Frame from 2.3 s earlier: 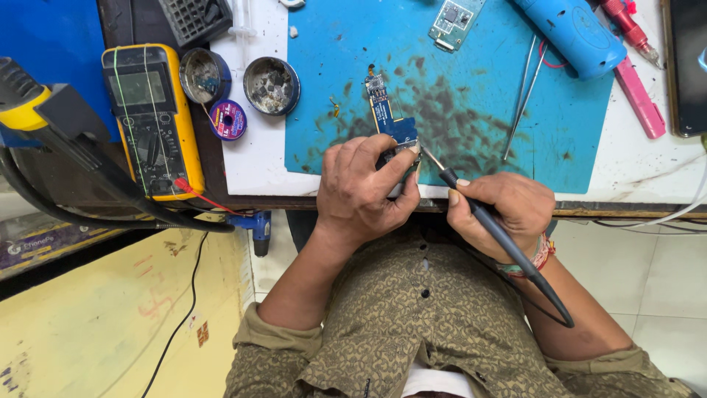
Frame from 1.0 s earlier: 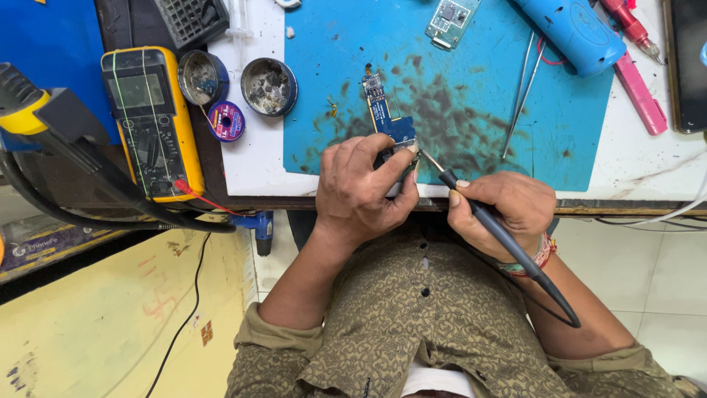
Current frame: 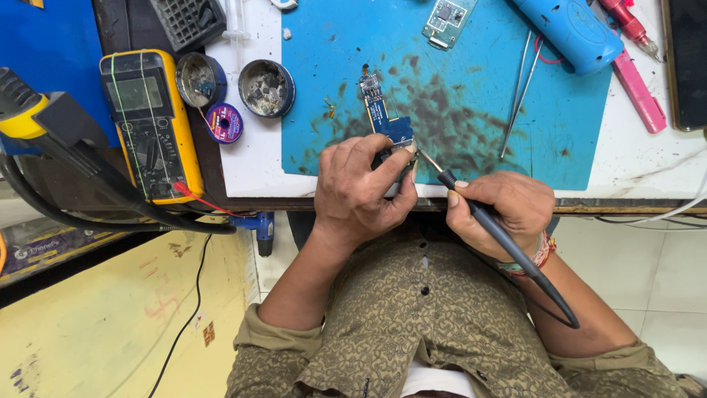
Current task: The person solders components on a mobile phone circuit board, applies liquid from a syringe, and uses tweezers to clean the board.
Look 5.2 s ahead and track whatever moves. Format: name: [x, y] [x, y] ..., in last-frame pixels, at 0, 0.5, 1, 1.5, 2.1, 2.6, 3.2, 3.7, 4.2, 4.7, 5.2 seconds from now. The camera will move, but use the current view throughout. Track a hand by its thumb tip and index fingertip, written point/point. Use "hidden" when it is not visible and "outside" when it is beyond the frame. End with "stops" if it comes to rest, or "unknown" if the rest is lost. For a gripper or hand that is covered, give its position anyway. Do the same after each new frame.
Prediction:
black soldering iron: [492, 224] [509, 216] [517, 215] [496, 219] [489, 217] stops
dark blue phone circuit board: [388, 126] [393, 124] [393, 140] [398, 165] [412, 158] stops
left hand: [410, 173]/[409, 147] [377, 174]/[408, 117] [431, 143]/[387, 59] [416, 202]/[399, 145] [399, 158]/[401, 135] stops
right hand: [452, 191]/[465, 188] [482, 186]/[497, 175] [495, 188]/[511, 172] [468, 185]/[488, 170] [446, 173]/[457, 167] stops

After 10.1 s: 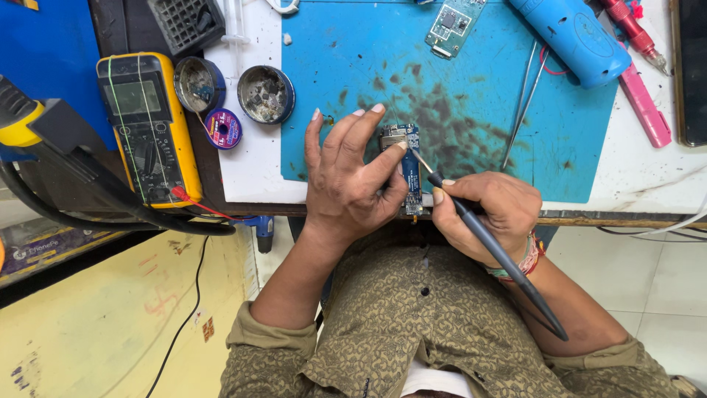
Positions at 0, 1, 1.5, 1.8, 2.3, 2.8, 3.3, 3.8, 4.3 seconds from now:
left hand: [398, 165]/[400, 147] [398, 166]/[402, 147] [398, 166]/[402, 147] [398, 166]/[402, 147] [398, 167]/[401, 146] [398, 166]/[402, 147] [397, 166]/[401, 146] [420, 185]/[415, 169] [405, 187]/[400, 181]
right hand: [437, 189]/[452, 187] [437, 189]/[452, 185] [437, 188]/[450, 186] [436, 189]/[451, 186] [437, 188]/[452, 185] [438, 186]/[451, 182] [443, 184]/[460, 180] [442, 182]/[463, 172] [437, 187]/[461, 178]

